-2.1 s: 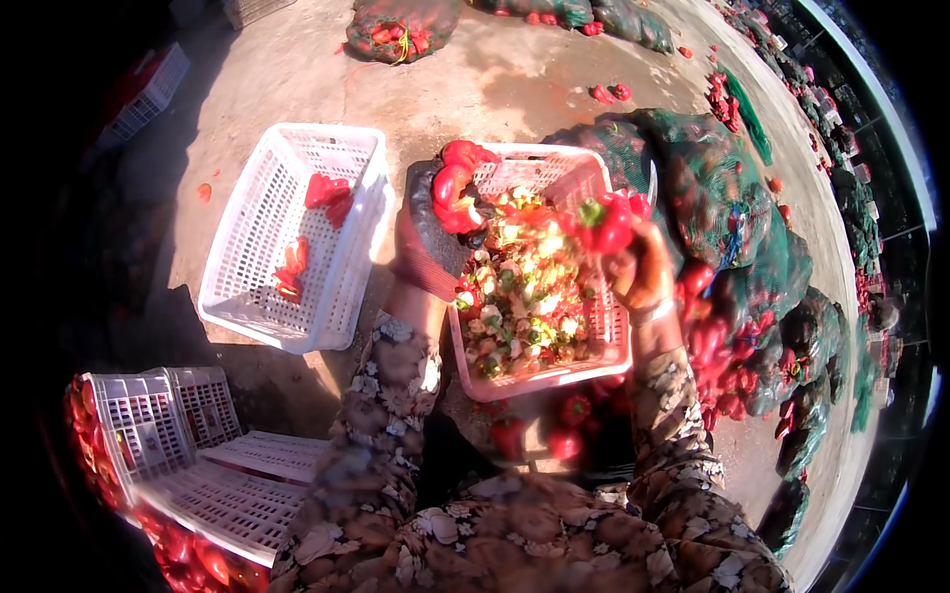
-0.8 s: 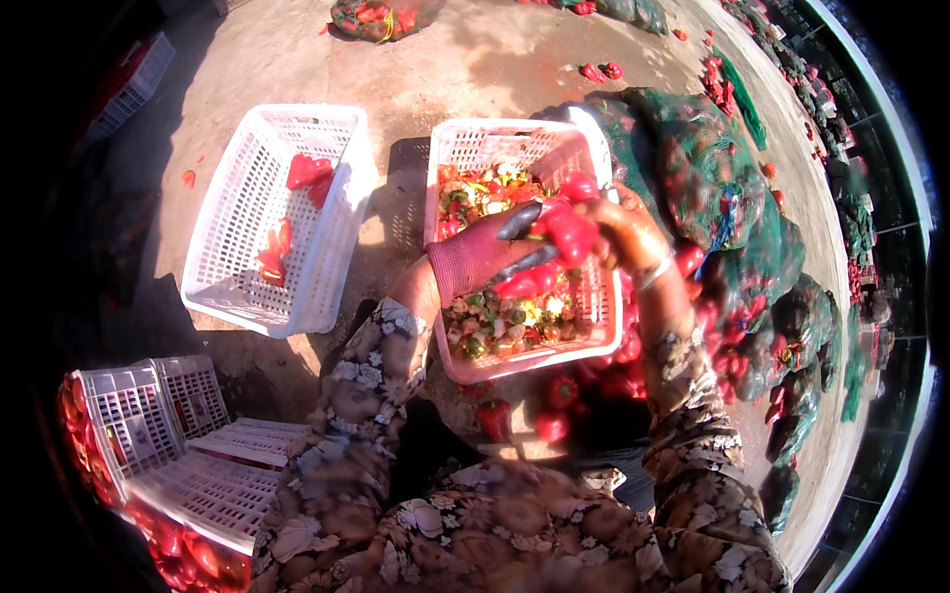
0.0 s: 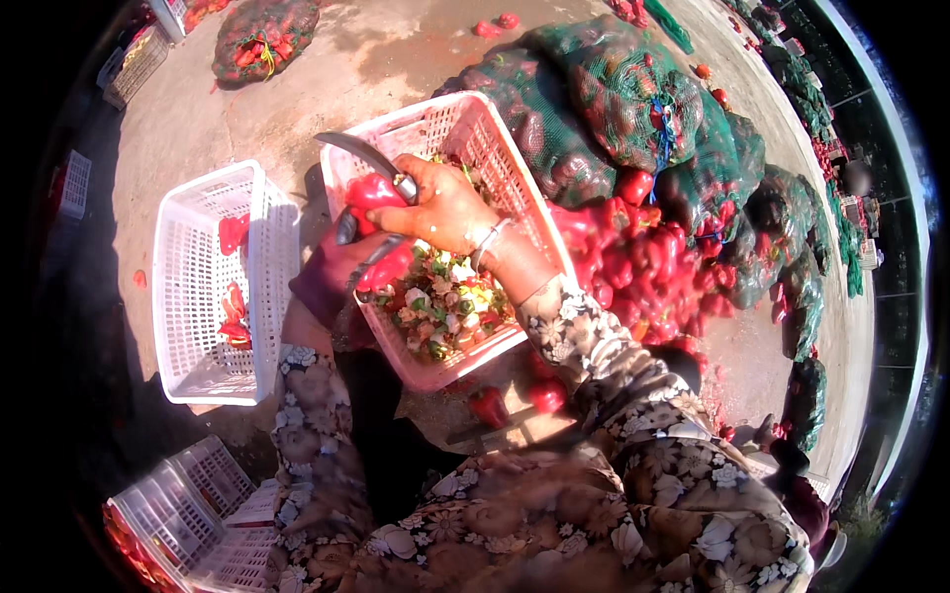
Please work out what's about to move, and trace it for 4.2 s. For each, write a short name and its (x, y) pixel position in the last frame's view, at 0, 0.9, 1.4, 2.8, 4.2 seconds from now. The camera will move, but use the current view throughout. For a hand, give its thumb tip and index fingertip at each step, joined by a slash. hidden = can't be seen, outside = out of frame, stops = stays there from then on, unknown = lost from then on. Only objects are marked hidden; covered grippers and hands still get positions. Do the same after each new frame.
curved knife: (367, 154) (559, 213) (561, 213) hidden (527, 218)
red bell pepper: hidden hidden hidden (427, 203) (482, 246)
left hand: (388, 236)/(385, 205) (278, 185)/(283, 171) (338, 166)/(351, 152) (392, 187)/(393, 160) (455, 206)/(457, 195)
right hand: (379, 214)/(381, 187) (562, 247)/(572, 217) (565, 255)/(576, 224) (469, 234)/(477, 246) (492, 268)/(506, 245)

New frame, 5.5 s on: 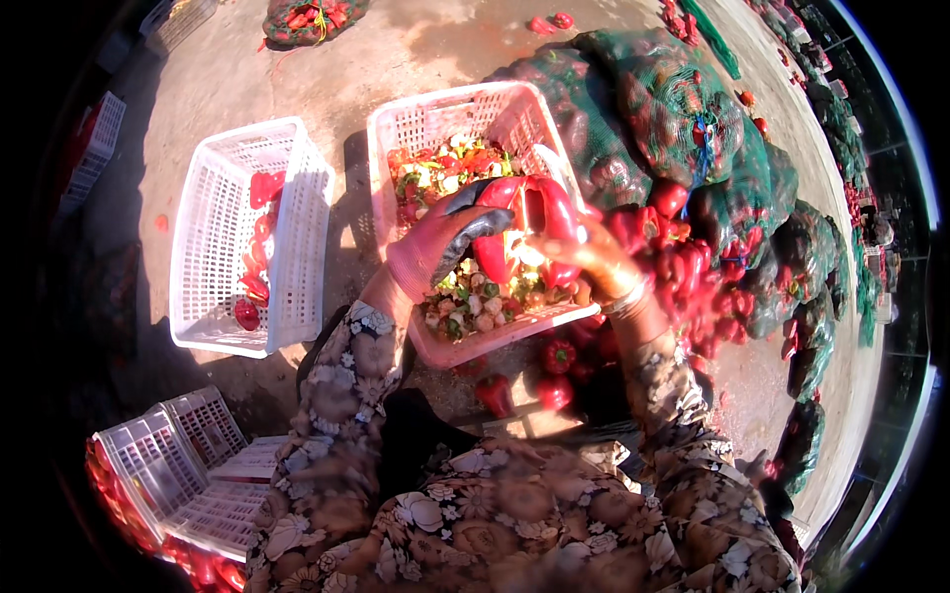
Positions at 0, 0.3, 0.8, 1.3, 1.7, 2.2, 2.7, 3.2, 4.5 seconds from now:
curved knife: (552, 170) (591, 186) (585, 199) (542, 183) (541, 171) (618, 165) (666, 158) (763, 168) hidden
red bell pepper: (525, 227) (546, 203) (543, 216) (540, 233) (508, 236) (514, 222) (540, 203) (646, 188) hidden
left hand: (493, 226)/(507, 195) (530, 208)/(516, 193) (523, 217)/(528, 190) (524, 240)/(512, 207) (491, 226)/(482, 194) (486, 207)/(460, 173) (464, 191)/(440, 151) (360, 159)/(344, 148) (482, 230)/(466, 204)
right hand: (557, 245)/(541, 213) (543, 231)/(559, 204) (556, 259)/(560, 215) (537, 236)/(560, 205) (534, 218)/(539, 206) (577, 207)/(588, 197) (616, 202)/(628, 189) (702, 197)/(714, 195) (472, 37)/(481, 54)

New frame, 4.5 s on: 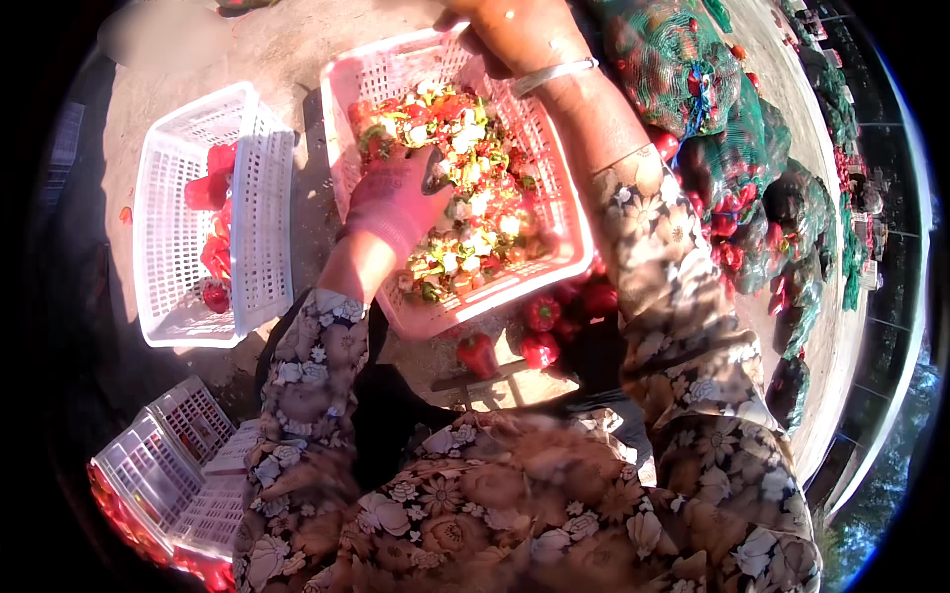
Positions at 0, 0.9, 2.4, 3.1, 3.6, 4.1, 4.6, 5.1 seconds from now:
curved knife: hidden (602, 221) (537, 92) (477, 140) (442, 172) (506, 90) (518, 157) (559, 144)
red bell pepper: hidden (581, 234) (493, 141) (416, 104) (378, 93) (478, 152) (497, 194) (506, 182)
left hand: (448, 190)/(428, 161) (533, 227)/(533, 199) (472, 145)/(461, 94) (418, 94)/(394, 78) (353, 100)/(340, 86) (478, 165)/(450, 127) (492, 202)/(477, 175) (493, 191)/(487, 162)
right hand: outside (589, 247)/(585, 240) (568, 163)/(565, 164) (457, 164)/(481, 169) (466, 218)/(474, 193) (489, 155)/(495, 151) (505, 212)/(507, 192) (540, 198)/(549, 172)

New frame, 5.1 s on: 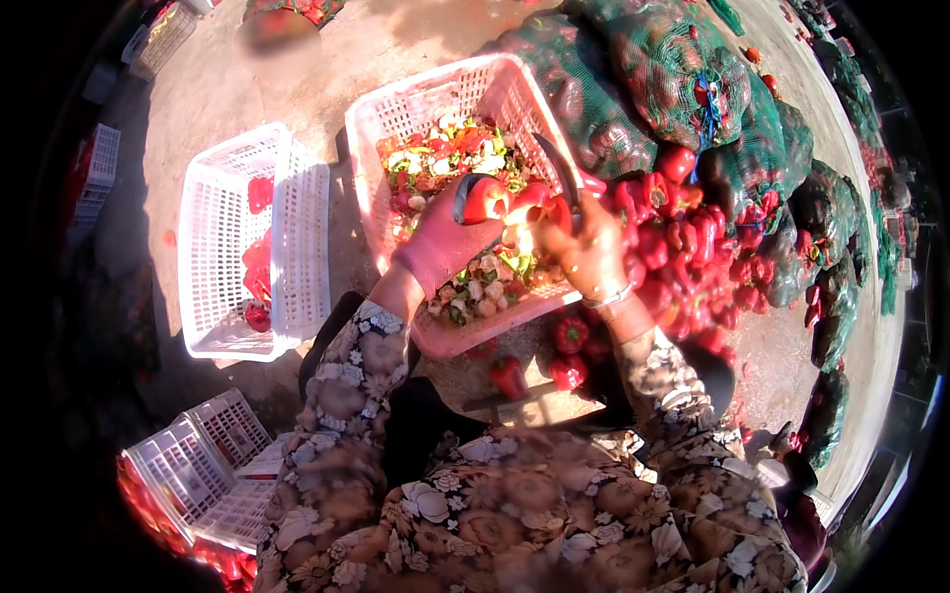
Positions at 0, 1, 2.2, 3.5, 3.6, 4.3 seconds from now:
curved knife: (560, 166) (495, 128) (497, 170) hidden hidden (647, 342)
red bell pepper: (515, 205) (473, 185) (509, 222) hidden hidden hidden
large red bell pepper: (508, 377) (508, 377) (508, 377) (508, 369) (504, 370) (598, 352)
left hand: (503, 213)/(498, 188) (455, 198)/(447, 169) (516, 258)/(494, 213) (442, 264)/(447, 226) (441, 262)/(445, 224) (479, 258)/(458, 216)
right hand: (545, 218)/(553, 193) (498, 184)/(478, 201) (505, 223)/(513, 211) (505, 379)/(520, 365) (502, 379)/(515, 365) (619, 353)/(622, 350)

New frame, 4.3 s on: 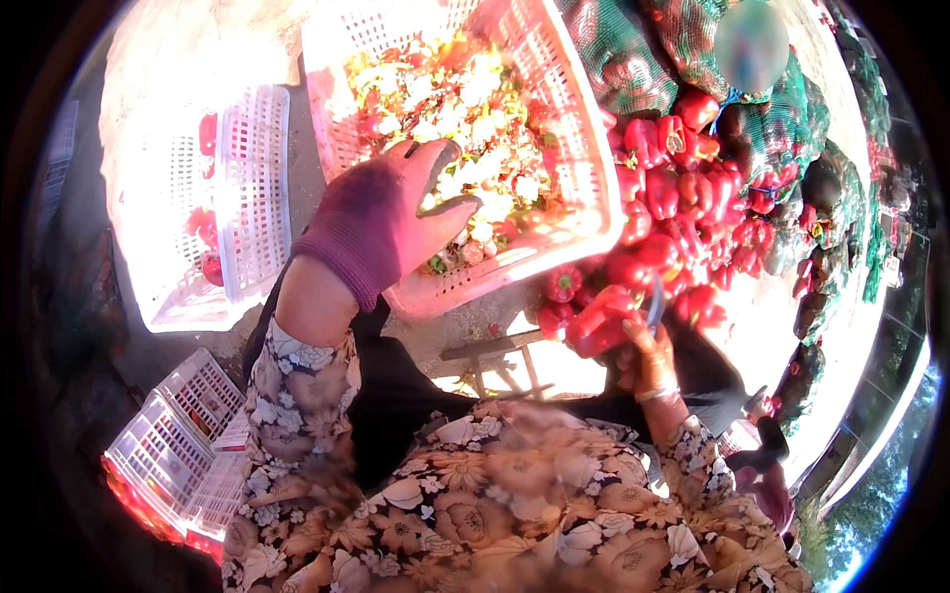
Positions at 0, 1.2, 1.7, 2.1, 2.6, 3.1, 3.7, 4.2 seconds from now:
curved knife: (655, 307) (422, 63) (407, 229) (448, 127) (515, 3) (571, 35) (682, 117) (724, 110)
large red bell pepper: (603, 320) (327, 246) (291, 152) (331, 89) (443, 193) (456, 253) (464, 313) (418, 275)
left hand: (460, 210)/(431, 151) (346, 152)/(331, 36) (317, 107)/(289, 39) (320, 78)/(331, 54) (442, 135)/(423, 55) (450, 230)/(450, 142) (491, 146)/(482, 86) (362, 95)/(365, 63)
right hand: (623, 318)/(624, 311) (503, 165)/(509, 161) (444, 261)/(458, 271) (422, 187)/(456, 185) (459, 113)/(503, 73) (520, 166)/(500, 124) (550, 216)/(588, 139) (563, 206)/(604, 133)

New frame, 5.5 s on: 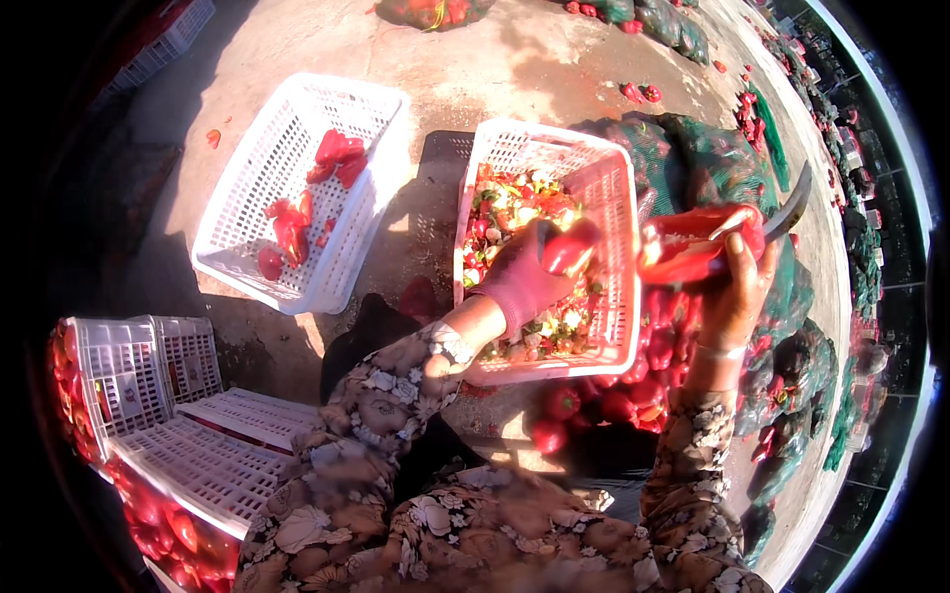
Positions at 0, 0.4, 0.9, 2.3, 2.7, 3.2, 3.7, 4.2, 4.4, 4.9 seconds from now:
curved knife: (791, 205) (561, 24) hidden (557, 70) (624, 400) (640, 383) (659, 363) (678, 340) (679, 289) (648, 276)
large red bell pepper: (698, 245) (572, 188) (593, 213) (433, 90) hidden hidden hidden hidden hidden hidden
round red bell pepper: hidden hidden hidden hidden hidden hidden (492, 421) (637, 364) (631, 314) (618, 266)
left hand: (572, 275)/(560, 240) (566, 236)/(546, 219) (571, 238)/(558, 212) (552, 308)/(536, 281) (516, 250)/(509, 214) (534, 270)/(529, 232) (540, 277)/(537, 240) (621, 348)/(641, 304) (626, 345)/(641, 283) (609, 306)/(617, 221)
right hand: (735, 232)/(743, 208) (524, 94)/(537, 71) (624, 226)/(626, 195) (540, 104)/(544, 112) (597, 400)/(596, 402) (488, 376)/(493, 378) (503, 401)/(494, 400) (673, 381)/(648, 361) (659, 334)/(640, 312) (657, 323)/(648, 328)

